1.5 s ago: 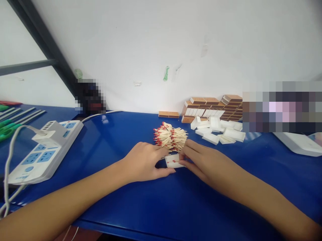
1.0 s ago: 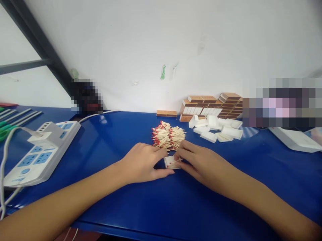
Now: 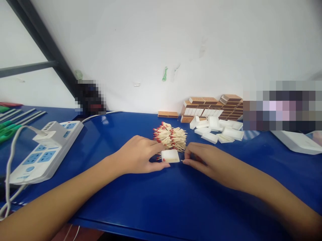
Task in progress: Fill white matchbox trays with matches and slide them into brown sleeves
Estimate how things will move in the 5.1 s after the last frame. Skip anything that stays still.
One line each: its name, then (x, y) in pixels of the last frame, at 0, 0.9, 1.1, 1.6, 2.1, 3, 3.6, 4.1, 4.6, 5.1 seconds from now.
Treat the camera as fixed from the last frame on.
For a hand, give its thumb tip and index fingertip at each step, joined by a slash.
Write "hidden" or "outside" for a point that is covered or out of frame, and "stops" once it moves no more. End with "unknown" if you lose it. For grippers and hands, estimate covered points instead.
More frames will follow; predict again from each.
white matchbox tray: (170, 156) (164, 140) (166, 145) (168, 149) (171, 150) (162, 133) (164, 138) (164, 141) stops
few red-tipped matches: (181, 161) (173, 146) (173, 148) (173, 150) hidden hidden hidden hidden hidden hidden
small bunch of red-tipped matches: hidden hidden hidden hidden hidden (163, 157) (165, 162) (166, 166) (168, 165) (171, 168)
left hand: (169, 164)/(165, 151) (165, 146)/(158, 138) (165, 149)/(160, 139) (169, 156)/(164, 145) (171, 157)/(167, 145) (159, 138)/(156, 131) (163, 142)/(159, 134) (164, 146)/(160, 136) (164, 146)/(160, 136) (165, 148)/(161, 138)
right hand: (186, 160)/(190, 164) (178, 148)/(175, 149) (177, 149)/(178, 151) (179, 150)/(180, 154) (179, 149)/(177, 151) (163, 158)/(163, 155) (166, 161)/(170, 163) (169, 165)/(174, 168) (170, 165)/(176, 169) (176, 167)/(180, 172)

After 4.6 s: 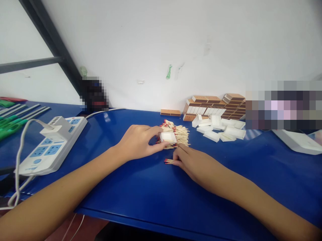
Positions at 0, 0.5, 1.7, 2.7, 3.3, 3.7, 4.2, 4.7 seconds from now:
white matchbox tray: (168, 138) (169, 139) (178, 149) (169, 131) (176, 145) (175, 144) (162, 120) (167, 128)
small bunch of red-tipped matches: (171, 161) (174, 164) (179, 150) hidden hidden hidden hidden hidden
small bunch of red-tipped matches: hidden hidden hidden (168, 156) (177, 144) (176, 142) hidden hidden
left hand: (168, 143)/(164, 134) (169, 144)/(165, 135) (178, 156)/(174, 142) (169, 137)/(164, 128) (176, 153)/(171, 138) (175, 151)/(170, 137) (163, 127)/(157, 121) (166, 133)/(161, 125)
right hand: (173, 162)/(179, 165) (179, 163)/(183, 169) (187, 149)/(186, 149) (172, 155)/(173, 157) (183, 145)/(182, 145) (182, 145)/(181, 147) (179, 145)/(178, 145) (172, 147)/(174, 149)

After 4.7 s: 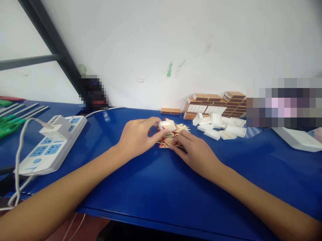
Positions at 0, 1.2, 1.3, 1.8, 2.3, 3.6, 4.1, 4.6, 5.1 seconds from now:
white matchbox tray: (167, 126) (178, 145) (179, 142) (168, 125) (179, 146) (170, 125) (170, 126) (174, 132) (181, 146)
small bunch of red-tipped matches: (169, 146) (179, 145) (179, 140) hidden hidden hidden hidden hidden hidden
red-tipped match: hidden (173, 158) (173, 158) (171, 159) (180, 144) hidden hidden hidden hidden
few red-tipped matches: hidden hidden hidden hidden hidden hidden (171, 155) (182, 142) (181, 142)
left hand: (166, 131)/(161, 123) (178, 152)/(174, 139) (178, 148)/(173, 136) (167, 130)/(162, 123) (178, 153)/(173, 138) (168, 132)/(164, 123) (168, 132)/(164, 123) (172, 141)/(168, 128) (180, 154)/(176, 138)
right hand: (172, 145)/(175, 147) (184, 145)/(182, 144) (187, 141)/(185, 140) (175, 160)/(179, 162) (185, 143)/(186, 144) (179, 150)/(171, 151) (174, 153)/(176, 155) (187, 142)/(188, 146) (185, 142)/(185, 145)

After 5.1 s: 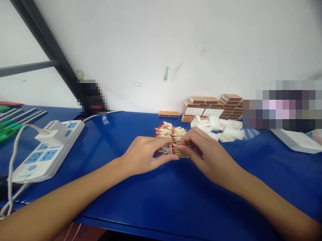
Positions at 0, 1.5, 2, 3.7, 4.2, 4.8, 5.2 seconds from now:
white matchbox tray: (178, 151) (178, 145) (177, 141) (162, 122) (169, 132) stops
left hand: (177, 158)/(174, 142) (176, 154)/(171, 139) (174, 149)/(170, 136) (161, 129)/(156, 120) (167, 139)/(162, 127) stops
right hand: (182, 146)/(182, 150) (183, 140)/(183, 141) (190, 140)/(186, 138) (197, 146)/(192, 148) (183, 146)/(187, 150) (184, 145)/(186, 149) (184, 149)/(185, 152)

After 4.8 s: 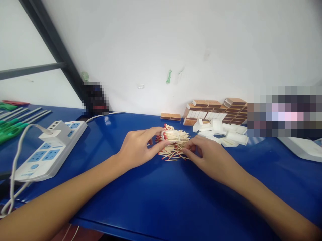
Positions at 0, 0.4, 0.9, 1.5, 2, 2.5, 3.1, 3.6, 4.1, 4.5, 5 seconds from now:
white matchbox tray: (171, 136) (172, 137) (172, 138) (175, 144) (172, 141) (177, 145) (173, 139) (175, 144) (170, 134) (172, 141) (173, 141)
left hand: (169, 143)/(164, 131) (169, 144)/(165, 131) (169, 145)/(166, 133) (173, 150)/(170, 136) (170, 147)/(166, 135) (175, 153)/(170, 140) (169, 145)/(167, 132) (173, 152)/(168, 139) (168, 141)/(163, 131) (170, 149)/(166, 137) (170, 148)/(167, 137)
right hand: (186, 149)/(188, 153) (186, 153)/(187, 157) (191, 150)/(193, 153) (192, 144)/(188, 146) (195, 153)/(199, 158) (188, 147)/(186, 149) (188, 154)/(182, 156) (192, 141)/(190, 144) (191, 152)/(193, 155) (193, 147)/(195, 151) (190, 144)/(190, 147)

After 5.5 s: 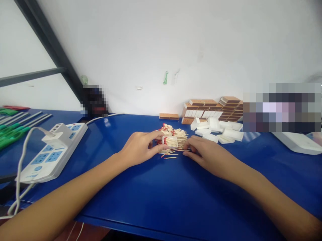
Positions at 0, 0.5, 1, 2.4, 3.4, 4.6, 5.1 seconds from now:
white matchbox tray: (170, 141) (171, 144) (176, 148) (175, 146) (177, 149) (178, 145) (175, 141)
left hand: (168, 148)/(165, 136) (168, 151)/(166, 138) (174, 156)/(170, 143) (173, 153)/(169, 141) (175, 156)/(171, 142) (173, 150)/(169, 140) (171, 147)/(168, 136)
right hand: (186, 151)/(189, 154) (189, 144)/(191, 147) (183, 150)/(181, 150) (185, 147)/(188, 150) (186, 148)/(181, 149) (203, 121)/(207, 125) (234, 97)/(239, 102)

